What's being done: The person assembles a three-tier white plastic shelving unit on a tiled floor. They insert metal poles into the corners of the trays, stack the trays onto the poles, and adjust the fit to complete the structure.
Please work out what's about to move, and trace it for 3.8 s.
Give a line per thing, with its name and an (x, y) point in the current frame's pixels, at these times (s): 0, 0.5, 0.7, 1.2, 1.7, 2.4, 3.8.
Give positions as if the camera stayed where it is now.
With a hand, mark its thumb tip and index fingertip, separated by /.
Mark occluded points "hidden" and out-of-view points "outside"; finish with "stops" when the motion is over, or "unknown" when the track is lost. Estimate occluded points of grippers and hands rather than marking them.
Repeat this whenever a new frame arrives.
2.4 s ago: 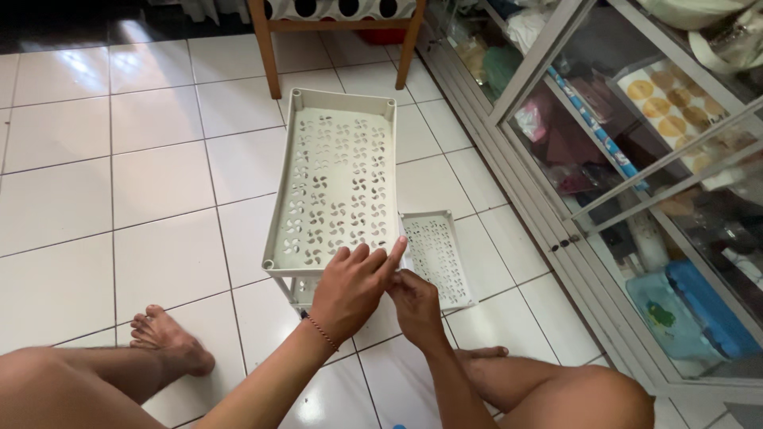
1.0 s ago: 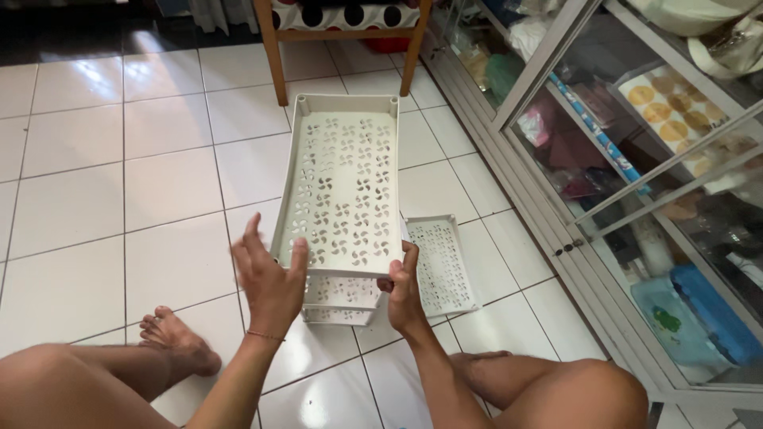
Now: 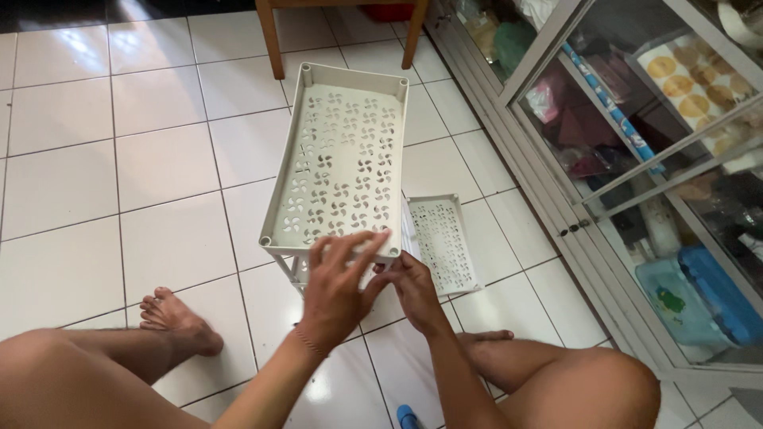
white plastic tiered shelving unit: (341, 176) (347, 178) (349, 180) (352, 181) (353, 180) (356, 177) (309, 186)
left hand: (383, 273)/(380, 235) (380, 265)/(406, 243) (382, 261)/(407, 240) (386, 263)/(407, 243) (385, 270)/(407, 248) (387, 277)/(387, 254) (398, 213)/(413, 199)
right hand: (392, 264)/(379, 259) (394, 265)/(382, 269) (391, 266)/(384, 278) (390, 266)/(381, 274) (404, 262)/(385, 267) (400, 259)/(379, 242) (398, 225)/(397, 218)

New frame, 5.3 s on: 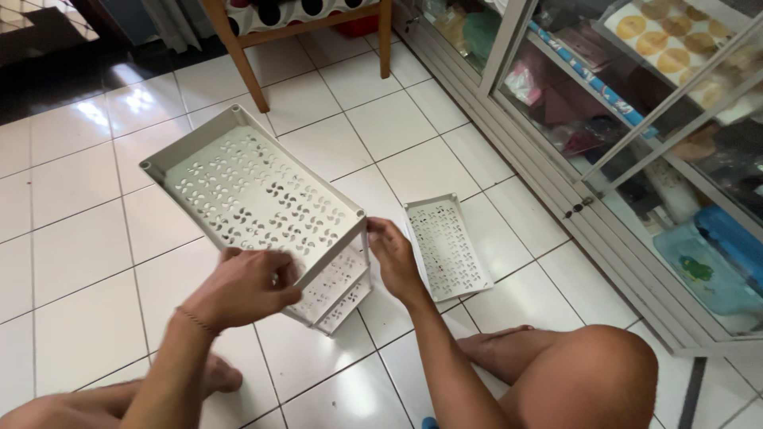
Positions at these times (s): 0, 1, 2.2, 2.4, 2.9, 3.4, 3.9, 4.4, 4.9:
white plastic tiered shelving unit: (262, 214) (279, 209) (296, 206) (297, 203) (297, 209) (295, 207) (260, 217) (263, 216) (281, 215)
left hand: (294, 294)/(281, 290) (326, 248)/(302, 202) (224, 217)/(244, 224) (229, 217)/(243, 220) (233, 218)/(240, 219) (217, 232)/(198, 229) (209, 273)/(189, 262) (163, 221)/(169, 220) (156, 197)/(194, 237)
right hand: (371, 236)/(366, 224) (368, 235)/(359, 223) (335, 215)/(361, 249) (329, 213)/(362, 241) (341, 210)/(364, 225) (352, 215)/(356, 187) (322, 261)/(318, 264) (394, 180)/(400, 195) (373, 173)/(383, 214)

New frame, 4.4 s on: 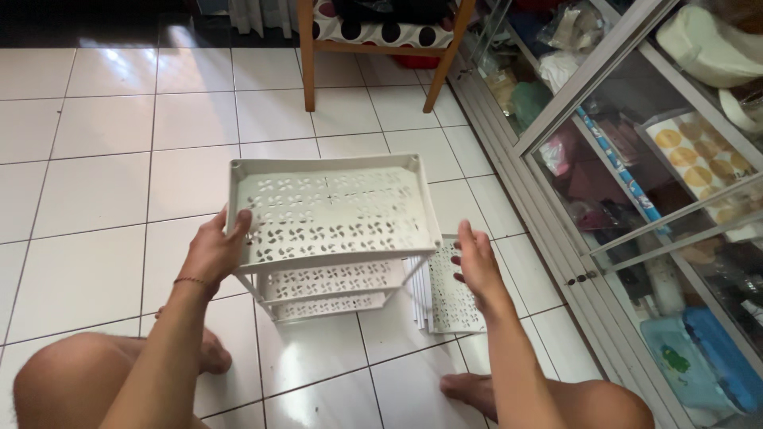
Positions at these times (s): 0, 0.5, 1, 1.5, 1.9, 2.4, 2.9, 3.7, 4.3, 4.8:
white plastic tiered shelving unit: (331, 226) (349, 230) (348, 235) (346, 228) (339, 221) (363, 219) (365, 218) (366, 215) (361, 213) (360, 219)
left hand: (248, 212)/(244, 210) (246, 187)/(258, 230) (240, 188)/(258, 233) (355, 275)/(312, 257) (315, 244)/(293, 236) (330, 228)/(308, 222) (332, 231)/(309, 224) (339, 216)/(303, 207) (343, 215)/(307, 202) (337, 223)/(306, 206)
right hand: (465, 224)/(458, 236) (444, 212)/(435, 249) (446, 217)/(434, 239) (444, 248)/(418, 249) (452, 261)/(420, 294) (418, 220)/(410, 259) (422, 226)/(408, 264) (417, 236)/(431, 209) (402, 214)/(423, 232) (415, 223)/(417, 196)

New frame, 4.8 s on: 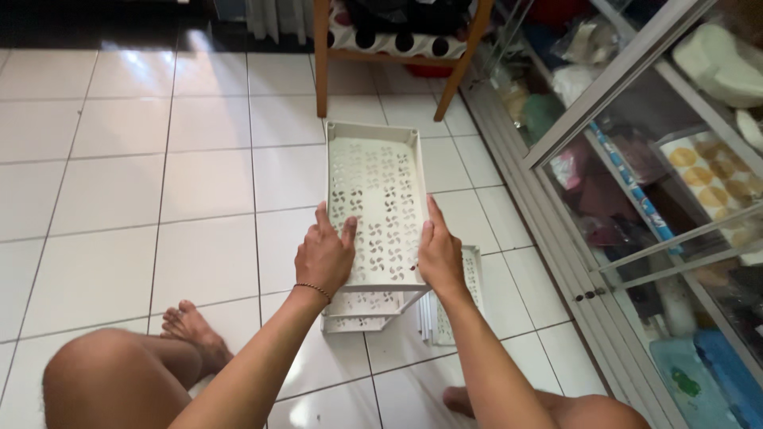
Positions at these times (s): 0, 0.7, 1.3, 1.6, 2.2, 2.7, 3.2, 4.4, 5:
white plastic tiered shelving unit: (374, 217) (349, 216) (362, 234) (366, 235) (371, 239) (363, 238) (358, 238) (391, 226) (381, 219)
left hand: (352, 219)/(322, 202) (306, 260)/(266, 250) (300, 201)/(262, 187) (306, 195)/(269, 187) (314, 201)/(274, 190) (320, 253)/(248, 235) (332, 279)/(300, 227) (371, 261)/(336, 218) (355, 253)/(327, 208)
right hand: (428, 223)/(431, 197) (385, 262)/(397, 246) (439, 223)/(465, 223) (446, 214)/(465, 233) (454, 221)/(462, 228) (464, 243)/(483, 221) (453, 280)/(457, 278) (418, 242)/(432, 240) (423, 328)/(424, 332)

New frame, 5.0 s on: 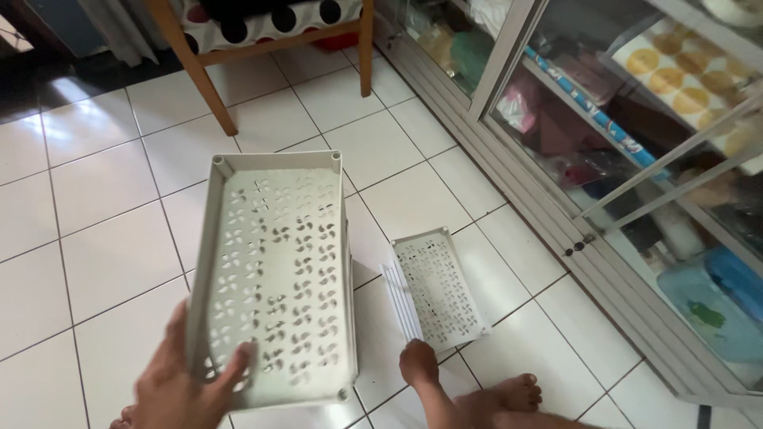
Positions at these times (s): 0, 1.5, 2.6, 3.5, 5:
white plastic tiered shelving unit: (277, 280) (241, 289) (200, 318) (80, 422) (158, 379)
white metal pole: hidden (399, 265) (264, 329) hidden outside
left hand: (249, 346)/(189, 298) (173, 335)/(134, 262) (154, 426)/(124, 394) outside outside
right hand: (404, 347)/(407, 351) (381, 302)/(387, 297) outside outside (225, 382)/(221, 381)

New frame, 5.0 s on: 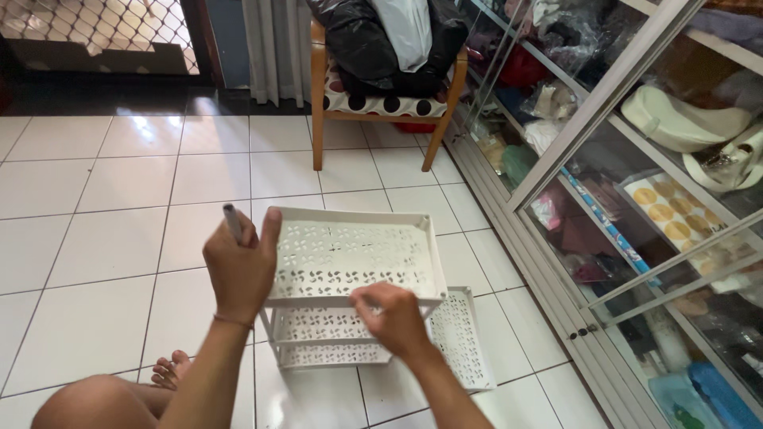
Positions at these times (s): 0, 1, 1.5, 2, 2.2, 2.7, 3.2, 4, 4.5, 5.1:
white plastic tiered shelving unit: (348, 272) (344, 268) (345, 259) (336, 257) (333, 264) (326, 258) (327, 263) (323, 274) stops
white metal pole: (240, 236) (230, 235) (204, 240) stops
white metal pole: hidden hidden hidden hidden hidden (409, 333) (497, 245) (420, 232) (444, 240) (453, 241)
left hand: (275, 211)/(249, 250) (258, 221)/(237, 221) (422, 301)/(429, 278) (418, 300)/(425, 292) (411, 321)/(418, 306) (416, 299)/(422, 284) (411, 294)/(418, 288) (409, 295)/(412, 294) (461, 198)/(457, 228) (467, 209)/(458, 238)
right hand: (357, 300)/(354, 300) (430, 256)/(431, 248) (440, 313)/(431, 317) (419, 386)/(418, 382) (419, 381)/(419, 380) (397, 365)/(405, 366) (452, 270)/(452, 266) (426, 276)/(431, 271) (428, 282)/(429, 277) (410, 246)/(426, 234)

